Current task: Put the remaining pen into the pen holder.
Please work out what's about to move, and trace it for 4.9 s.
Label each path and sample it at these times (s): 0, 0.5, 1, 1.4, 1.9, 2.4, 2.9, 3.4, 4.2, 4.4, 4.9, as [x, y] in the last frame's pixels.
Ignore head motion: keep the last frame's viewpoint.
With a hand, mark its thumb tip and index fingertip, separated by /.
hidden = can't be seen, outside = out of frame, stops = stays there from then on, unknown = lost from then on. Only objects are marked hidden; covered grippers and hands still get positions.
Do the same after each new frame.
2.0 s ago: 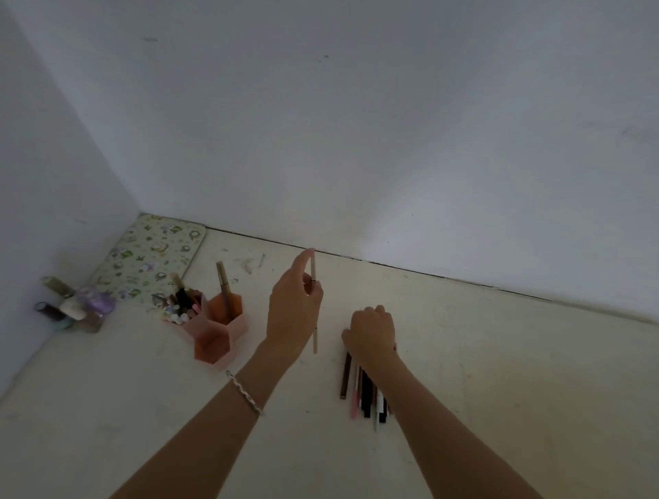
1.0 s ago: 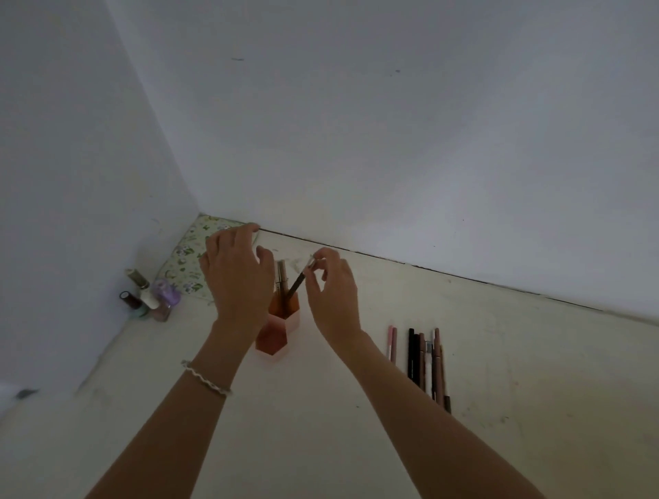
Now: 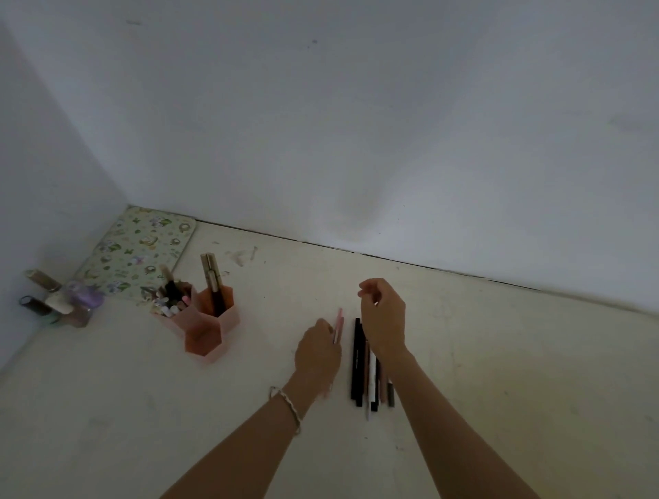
pink cosmetic pencil: [335, 340] [281, 288] [197, 276] [205, 280] [212, 283] stops
rose-beige cosmetic pencil: [340, 345] [328, 360] [288, 291] [231, 266] [230, 289] [230, 289] [230, 289] [230, 289] hidden hidden hidden
black cosmetic pen: [355, 359] [355, 359] [355, 359] [355, 359] [355, 359] [355, 359] [332, 291] [209, 255] [224, 292] stops
black cosmetic pen with white lettering: [360, 365] [360, 365] [360, 365] [360, 365] [360, 365] [360, 365] [360, 365] [321, 309] [230, 291] stops
left hand: [332, 340]/[329, 330] [296, 281]/[275, 235] [212, 258]/[201, 245] [179, 244]/[179, 223] [311, 307]/[311, 297] [356, 346]/[350, 342] [329, 283]/[309, 252] [216, 243]/[198, 203] [199, 256]/[199, 225] [296, 295]/[300, 282] [374, 349]/[367, 336]
right hand: [370, 295]/[359, 288] [327, 330]/[324, 309] [302, 278]/[305, 257] [240, 262]/[245, 240] [335, 279]/[328, 254] [396, 304]/[387, 285] [365, 326]/[371, 338] [338, 289]/[344, 273] [245, 287]/[241, 267] [328, 273]/[323, 248] [423, 302]/[414, 289]

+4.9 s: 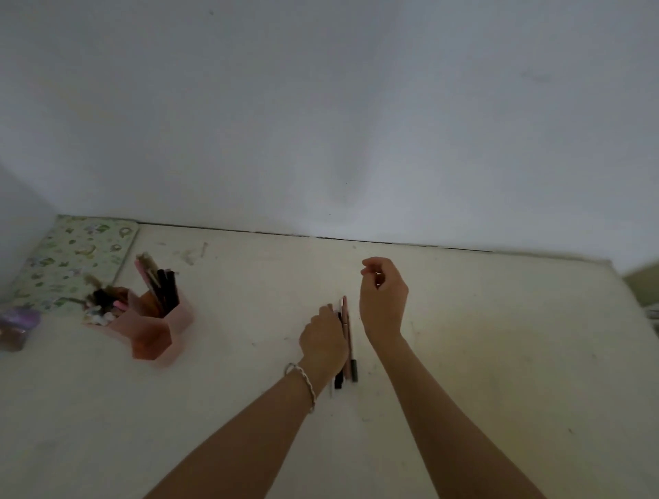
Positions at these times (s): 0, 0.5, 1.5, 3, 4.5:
white cosmetic pencil: [336, 345] [301, 276] [257, 282] hidden hidden
dusty pink cosmetic pencil: [324, 342] [324, 342] [310, 362] [165, 302] [165, 302]
thin grey and silver liner: [333, 370] [333, 370] [333, 370] hidden [268, 283]
cosmetic pencil with dark cap: [352, 352] [352, 352] hidden hidden [361, 307]
left hand: [335, 330]/[328, 318] [300, 284]/[295, 250] [270, 286]/[263, 252] [255, 282]/[256, 270] [264, 265]/[235, 224]
right hand: [373, 277]/[362, 265] [336, 297]/[339, 299] [315, 327]/[319, 322] [288, 274]/[280, 257] [363, 285]/[362, 283]

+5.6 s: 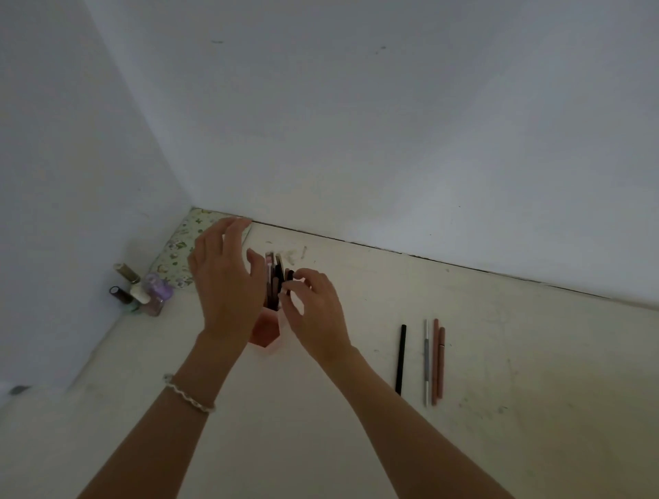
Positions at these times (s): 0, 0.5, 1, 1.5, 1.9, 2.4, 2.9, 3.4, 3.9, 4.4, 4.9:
long black cosmetic pencil: [401, 361] [416, 331] [432, 301] [290, 247] [276, 286] hidden hidden hidden hidden hidden hidden
brown cosmetic pencil: [441, 363] [441, 363] [441, 363] [408, 307] [343, 280] [282, 290] hidden hidden hidden hidden hidden
slim silver and grey liner: [426, 362] [426, 362] [426, 362] [426, 362] [426, 362] [426, 362] [426, 362] [422, 326] [376, 269] [265, 272] [256, 285]
long reddish-brown cosmetic pencil: [435, 362] [435, 362] [435, 362] [435, 362] [435, 362] [435, 362] [435, 362] [435, 362] [417, 326] [367, 275] [283, 264]
left hand: [246, 254]/[244, 224] [412, 343]/[400, 329] [430, 292]/[428, 251] [287, 233]/[276, 203] [265, 263]/[259, 253] [254, 248]/[256, 225] [404, 326]/[402, 323] [419, 328]/[409, 303] [377, 257]/[371, 214] [267, 257]/[263, 238] [217, 235]/[213, 214]
right hand: [290, 290]/[288, 282] [453, 307]/[449, 289] [450, 332]/[456, 328] [412, 285]/[423, 272] [359, 267]/[370, 255] [289, 299]/[279, 281] [433, 316]/[418, 300] [468, 327]/[462, 312] [416, 311]/[420, 281] [375, 265]/[394, 231] [295, 253]/[303, 225]

